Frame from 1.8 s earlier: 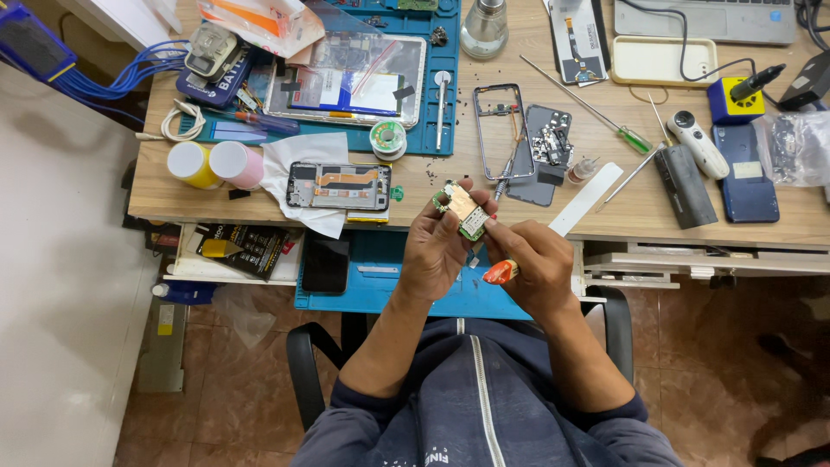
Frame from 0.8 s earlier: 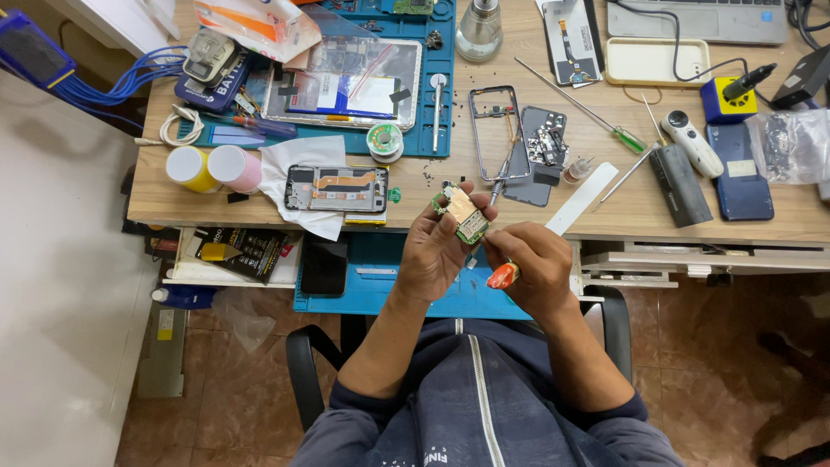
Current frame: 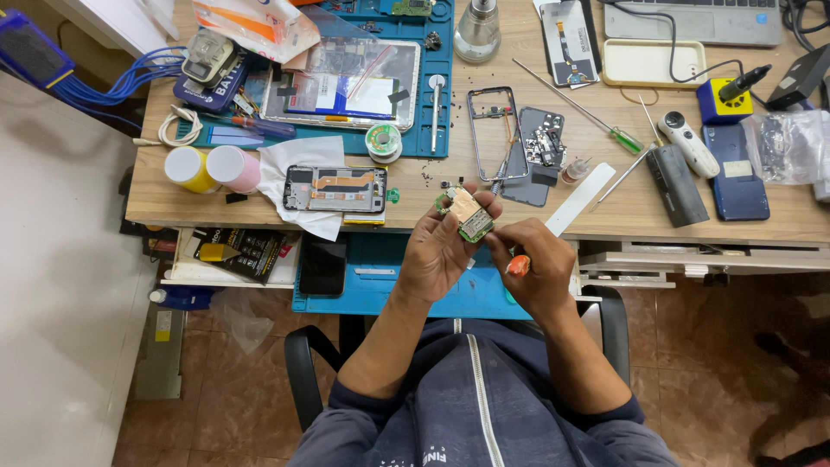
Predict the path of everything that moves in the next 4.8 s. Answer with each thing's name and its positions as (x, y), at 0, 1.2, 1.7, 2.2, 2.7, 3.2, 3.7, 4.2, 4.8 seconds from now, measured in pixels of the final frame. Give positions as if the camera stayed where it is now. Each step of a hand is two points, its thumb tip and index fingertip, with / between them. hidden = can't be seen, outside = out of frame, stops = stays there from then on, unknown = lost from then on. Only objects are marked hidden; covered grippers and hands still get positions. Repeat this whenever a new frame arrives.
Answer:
green phone circuit board with copper foil: (466, 214) (362, 207) (385, 207) (413, 203) (448, 211) (452, 215) (466, 207) (465, 211) (467, 214)
small paintbrush with orange-tipped handle: (517, 263) (427, 267) (475, 272) stops
white handheld magnifier: (690, 144) (690, 144) (690, 144) (691, 131) (712, 171) (529, 241) (527, 251) stops
left hand: (455, 216)/(471, 184) (352, 217)/(357, 179) (378, 219)/(384, 181) (408, 212)/(409, 174) (438, 218)/(447, 186) (443, 225)/(449, 184) (457, 219)/(471, 176) (453, 222)/(470, 181) (455, 224)/(469, 184)
right hand: (484, 232)/(492, 232) (451, 270)/(437, 265) (491, 251)/(488, 239) (692, 151)/(700, 126) (669, 185)/(715, 162) (521, 255)/(529, 195) (510, 259)/(516, 218) (508, 262)/(516, 222) (511, 263)/(521, 227)

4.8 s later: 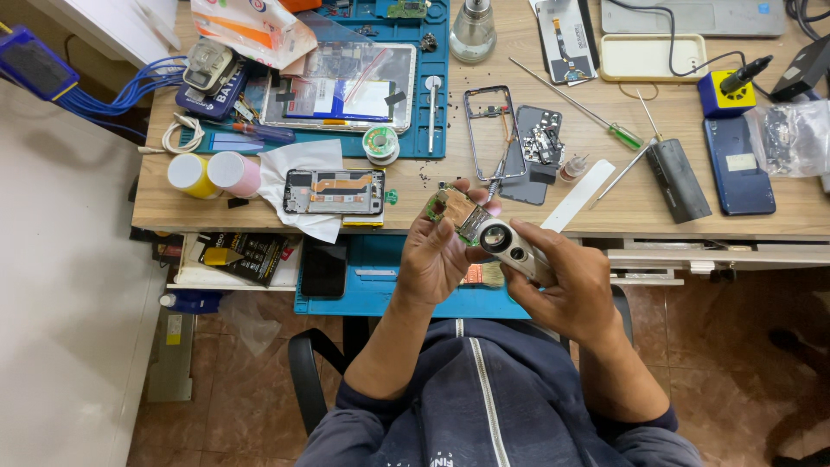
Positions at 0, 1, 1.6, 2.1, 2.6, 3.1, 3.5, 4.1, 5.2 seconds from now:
green phone circuit board with copper foil: (460, 213) (448, 207) (442, 206) (450, 206) (458, 208) (462, 213) (468, 223) stops
white handheld magnifier: (516, 252) (533, 239) (593, 220) (705, 171) (618, 151) (604, 147) stops
left hand: (448, 223)/(463, 182) (445, 215)/(441, 179) (438, 214)/(434, 179) (445, 215)/(447, 188) (454, 217)/(451, 183) (457, 221)/(457, 186) (461, 230)/(470, 197) (466, 233)/(477, 201) (470, 232)/(479, 201)
right hand: (504, 261)/(512, 224) (525, 247)/(534, 227) (587, 232)/(624, 189) (693, 181)/(716, 149) (609, 166)/(624, 136) (557, 198)/(559, 183) (500, 232)/(499, 227) (494, 239)/(496, 242) (489, 246)/(491, 254)

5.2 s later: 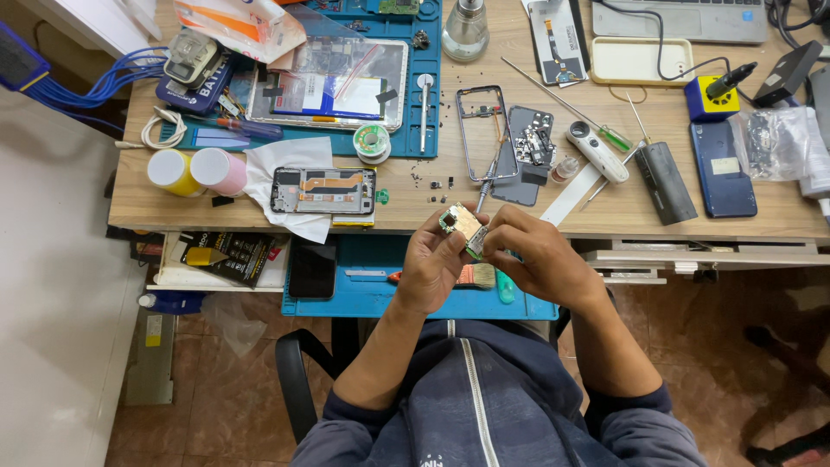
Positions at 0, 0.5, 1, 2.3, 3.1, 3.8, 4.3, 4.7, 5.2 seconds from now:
green phone circuit board with copper foil: (464, 230) (465, 230) (464, 229) (482, 227) (478, 232) (465, 247) (469, 242) (467, 240) (475, 236)
left hand: (462, 235)/(470, 204) (464, 235)/(473, 205) (459, 234)/(472, 205) (446, 235)/(458, 238) (449, 230)/(460, 242) (456, 225)/(464, 239) (441, 220)/(463, 234) (445, 225)/(460, 241) (435, 228)/(475, 243)
right hand: (481, 249)/(483, 258) (480, 249)/(487, 260) (485, 249)/(483, 260) (492, 249)/(512, 209) (486, 252)/(506, 212) (476, 263)/(490, 220) (479, 261)/(496, 219) (479, 266)/(497, 213) (495, 238)/(486, 239)

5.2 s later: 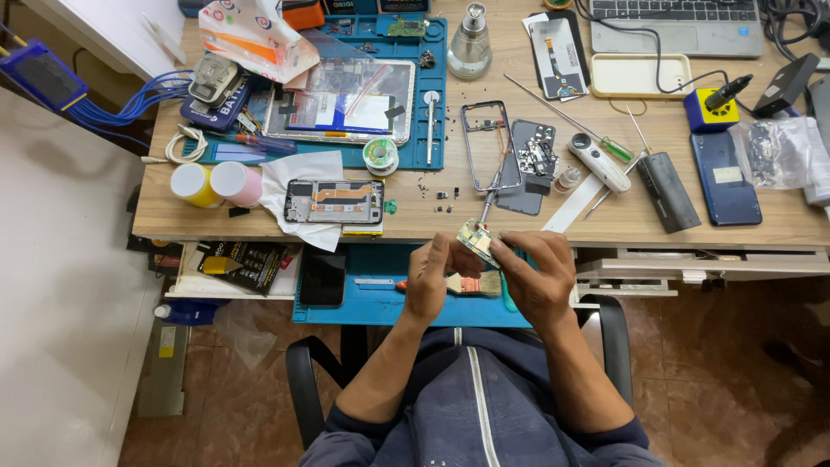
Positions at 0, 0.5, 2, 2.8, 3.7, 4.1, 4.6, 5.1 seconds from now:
left hand: (440, 235)/(479, 250) (456, 235)/(467, 258) (446, 235)/(462, 260) (460, 238)/(453, 206) (469, 249)/(454, 213) stops
right hand: (499, 244)/(489, 245) (512, 244)/(510, 216) (514, 237)/(494, 255) (504, 245)/(512, 215) (496, 251)/(501, 216) stops

